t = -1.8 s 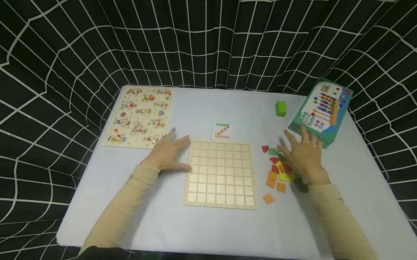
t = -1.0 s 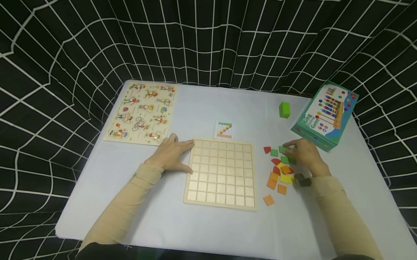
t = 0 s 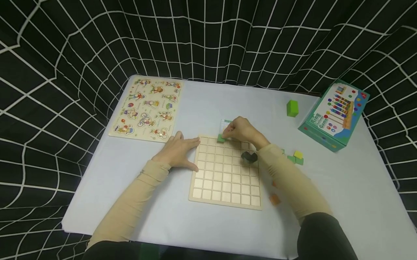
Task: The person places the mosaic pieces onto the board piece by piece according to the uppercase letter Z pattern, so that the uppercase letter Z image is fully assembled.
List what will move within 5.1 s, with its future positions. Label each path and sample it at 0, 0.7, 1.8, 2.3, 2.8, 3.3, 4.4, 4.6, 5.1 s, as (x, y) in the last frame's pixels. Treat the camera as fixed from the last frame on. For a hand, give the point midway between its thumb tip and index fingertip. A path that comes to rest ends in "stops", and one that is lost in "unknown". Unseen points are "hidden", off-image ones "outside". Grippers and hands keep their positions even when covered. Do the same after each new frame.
green square tile: (222, 139) (212, 141) stops
green square tile: (281, 152) (281, 152) (281, 152) (282, 151) (244, 139) (221, 142) stops
right hand: (229, 138) (220, 139) (287, 149) (291, 151) (252, 137) (228, 140) (276, 146) (288, 149) (295, 159)

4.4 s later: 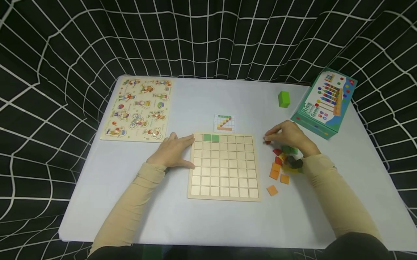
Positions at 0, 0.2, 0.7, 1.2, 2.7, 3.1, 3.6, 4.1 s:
green square tile: (285, 149) (285, 149) (286, 149) (274, 140) (223, 138) stops
right hand: (270, 138) (281, 141) (289, 150) (277, 138) (240, 135) (270, 141) (295, 148) (298, 150)

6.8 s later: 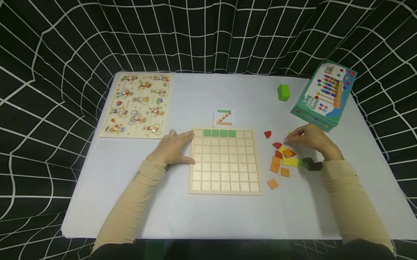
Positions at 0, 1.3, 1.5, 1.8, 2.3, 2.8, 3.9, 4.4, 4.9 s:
green square tile: (302, 163) (280, 142) (266, 138) (250, 134) (239, 134) stops
red quarter-circle tile: (268, 134) (268, 134) (268, 134) (268, 134) (268, 134) (268, 134) (267, 134) (258, 136) (240, 141)
right hand: (291, 140) (285, 141) (271, 136) (255, 132) (244, 132) (258, 127) (271, 133) (264, 135) (245, 141)

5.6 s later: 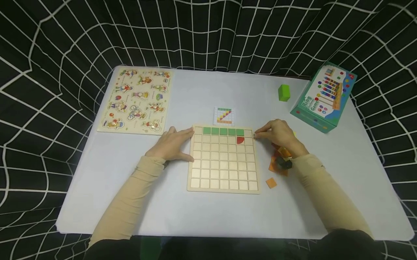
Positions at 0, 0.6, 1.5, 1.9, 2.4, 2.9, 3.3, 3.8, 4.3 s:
yellow square tile: (292, 135) (292, 135) (261, 135) (235, 139) stops
right hand: (260, 135) (297, 135) (267, 133) (240, 137) (238, 138) (265, 136) (281, 141) (280, 144) (274, 141)

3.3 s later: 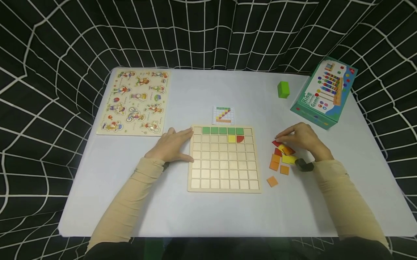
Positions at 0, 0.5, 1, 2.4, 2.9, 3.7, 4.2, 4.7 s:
red quarter-circle tile: (276, 143) (276, 143) (270, 139) (231, 147) stops
right hand: (281, 139) (280, 142) (274, 139) (234, 149) (254, 145) (281, 150) (288, 149) (283, 141)

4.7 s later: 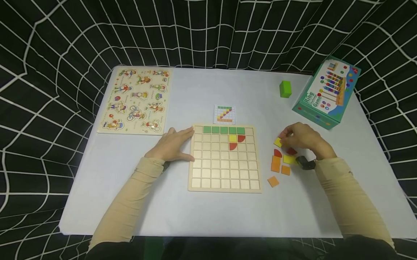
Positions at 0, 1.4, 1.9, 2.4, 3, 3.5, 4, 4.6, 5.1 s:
yellow square tile: (278, 142) (225, 146) stops
red quarter-circle tile: (278, 153) (278, 153) (278, 153) (278, 153) (278, 152) (266, 148) (236, 151) (224, 155) (224, 155)
right hand: (285, 141) (228, 144) (238, 143) (271, 145) (282, 155) (270, 146) (241, 150) (230, 156) (233, 151)

